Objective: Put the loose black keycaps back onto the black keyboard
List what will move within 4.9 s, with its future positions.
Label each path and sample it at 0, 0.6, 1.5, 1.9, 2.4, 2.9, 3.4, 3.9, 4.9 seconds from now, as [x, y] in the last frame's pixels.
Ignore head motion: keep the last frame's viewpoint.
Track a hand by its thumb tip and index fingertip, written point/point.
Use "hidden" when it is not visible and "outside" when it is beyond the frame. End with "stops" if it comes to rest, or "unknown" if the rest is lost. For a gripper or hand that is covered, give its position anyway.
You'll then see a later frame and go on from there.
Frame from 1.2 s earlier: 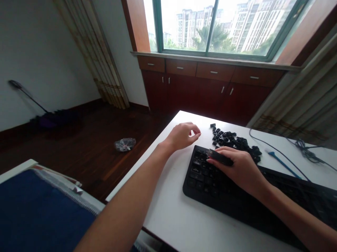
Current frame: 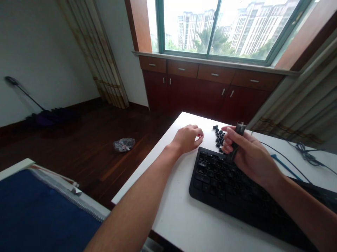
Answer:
dark gray handheld tool with metal tip: [237, 139] [242, 140] [269, 128] [251, 141] [238, 149] [237, 149] [237, 149] [234, 149] [270, 144]
black keycap: hidden hidden hidden hidden hidden hidden [215, 143] [217, 144] [217, 123]
black keycap: hidden hidden hidden hidden hidden hidden [225, 149] [225, 149] [250, 130]
left hand: [202, 137]/[202, 138] [202, 139]/[202, 139] [222, 161]/[218, 146] [222, 146]/[224, 143] [225, 149]/[227, 150] [220, 146]/[219, 147] [222, 148]/[218, 146] [220, 148]/[217, 144] [215, 118]/[220, 123]
right hand: [230, 130]/[224, 129] [218, 134]/[237, 155] [251, 127]/[250, 131] [241, 143]/[238, 142] [232, 152]/[231, 149] [233, 152]/[230, 150] [230, 152]/[228, 148] [227, 151]/[224, 149] [256, 128]/[251, 133]

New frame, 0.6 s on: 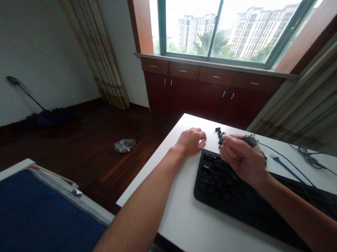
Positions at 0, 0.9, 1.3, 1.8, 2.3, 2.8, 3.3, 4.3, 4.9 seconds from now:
dark gray handheld tool with metal tip: [249, 142] [273, 131] [254, 143] [241, 151] [240, 151] [240, 150] [238, 151] [274, 146] [276, 147]
black keycap: hidden hidden hidden hidden hidden [218, 144] [220, 145] [221, 124] [225, 128]
black keycap: hidden hidden hidden hidden hidden [228, 151] [228, 151] [254, 132] [256, 132]
left hand: [205, 140]/[205, 141] [227, 163]/[222, 148] [225, 148]/[228, 145] [228, 151]/[230, 152] [223, 148]/[222, 148] [225, 150]/[221, 147] [223, 149]/[220, 146] [218, 120]/[224, 125] [224, 124]/[227, 129]
right hand: [224, 136]/[243, 157] [255, 129]/[254, 133] [245, 145]/[241, 144] [235, 153]/[234, 151] [236, 154]/[233, 152] [233, 153]/[231, 150] [231, 153]/[227, 151] [260, 130]/[255, 135] [261, 131]/[254, 133]

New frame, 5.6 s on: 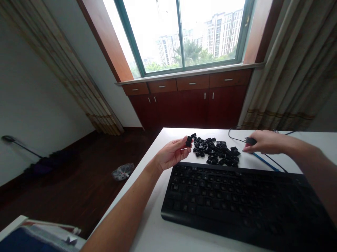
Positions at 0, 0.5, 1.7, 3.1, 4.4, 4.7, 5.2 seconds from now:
dark gray handheld tool with metal tip: [251, 141] [231, 143] [209, 148] [231, 185] [230, 210] stops
black keycap: [189, 141] [189, 142] [192, 152] [211, 180] [207, 201] stops
left hand: [186, 138]/[191, 142] [187, 139]/[191, 142] [192, 148]/[197, 149] [191, 144]/[194, 140] [185, 139]/[186, 137] stops
right hand: [245, 151]/[250, 151] [222, 153]/[225, 152] [194, 150]/[197, 145] [215, 185]/[213, 177] [217, 209]/[211, 211] stops

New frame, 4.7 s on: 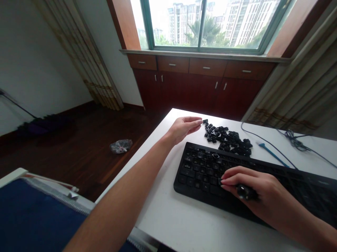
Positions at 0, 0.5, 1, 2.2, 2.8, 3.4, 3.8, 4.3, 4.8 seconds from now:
dark gray handheld tool with metal tip: [246, 192] [246, 192] [247, 192] [244, 173] [240, 148] [237, 144] [229, 191] [224, 196] [225, 193]
black keycap: hidden hidden hidden hidden hidden [221, 136] [214, 155] [205, 178] [205, 179]
left hand: [202, 122]/[202, 120] [203, 122]/[203, 120] [203, 122]/[203, 120] [205, 123]/[205, 121] [213, 134]/[213, 133] [216, 129]/[220, 134] [204, 118]/[203, 126] [201, 126]/[200, 131] [202, 127]/[200, 133]
right hand: [232, 188]/[226, 190] [232, 190]/[224, 190] [231, 190]/[227, 192] [218, 159]/[244, 192] [220, 148]/[220, 135] [224, 141]/[221, 134] [214, 181]/[206, 175] [219, 189]/[209, 189] [218, 188]/[205, 184]

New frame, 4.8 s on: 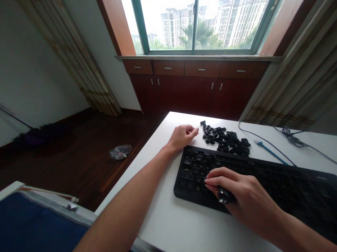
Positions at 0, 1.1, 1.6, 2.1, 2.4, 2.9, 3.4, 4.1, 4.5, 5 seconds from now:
dark gray handheld tool with metal tip: [225, 196] [227, 192] [224, 191] [226, 193] [227, 193] [231, 175] [230, 149] [227, 159] [235, 154] [239, 152]
black keycap: hidden hidden hidden hidden hidden hidden hidden [214, 156] [221, 149] [222, 148]
left hand: [199, 129]/[198, 135] [199, 130]/[198, 136] [200, 131]/[198, 136] [199, 131]/[198, 136] [199, 131]/[198, 135] [199, 131]/[198, 136] [210, 149]/[208, 148] [212, 150]/[214, 148] [212, 132]/[216, 134] [213, 138]/[218, 137]
right hand: [218, 190]/[205, 188] [217, 187]/[206, 182] [214, 186]/[204, 183] [216, 187]/[209, 189] [213, 189]/[211, 191] [201, 167]/[227, 194] [214, 147]/[215, 150] [218, 160]/[216, 155] [226, 153]/[224, 149] [225, 154]/[226, 150]

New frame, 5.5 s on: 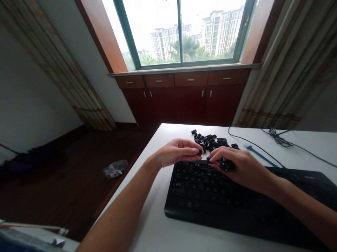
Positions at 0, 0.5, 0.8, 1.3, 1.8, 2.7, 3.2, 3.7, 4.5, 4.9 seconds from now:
dark gray handheld tool with metal tip: [227, 165] [227, 164] [228, 164] [248, 172] [249, 196] [248, 203] [253, 199] [238, 205] stops
black keycap: [200, 152] [200, 156] [201, 158] [197, 142] [201, 147] stops
black keycap: [209, 160] [210, 159] [210, 159] [225, 165] [226, 184] [225, 190] [228, 181] [216, 189] stops
left hand: [197, 152]/[202, 150] [197, 157]/[203, 153] [197, 158]/[204, 155] [197, 142]/[198, 139] [202, 148]/[203, 145] stops
right hand: [216, 166]/[212, 163] [215, 164]/[207, 156] [215, 164]/[208, 157] [232, 171]/[226, 166] [236, 193]/[228, 190] [234, 197]/[227, 194] [238, 190]/[228, 181] [234, 198]/[217, 192] [234, 199]/[219, 196] [236, 195]/[216, 191]

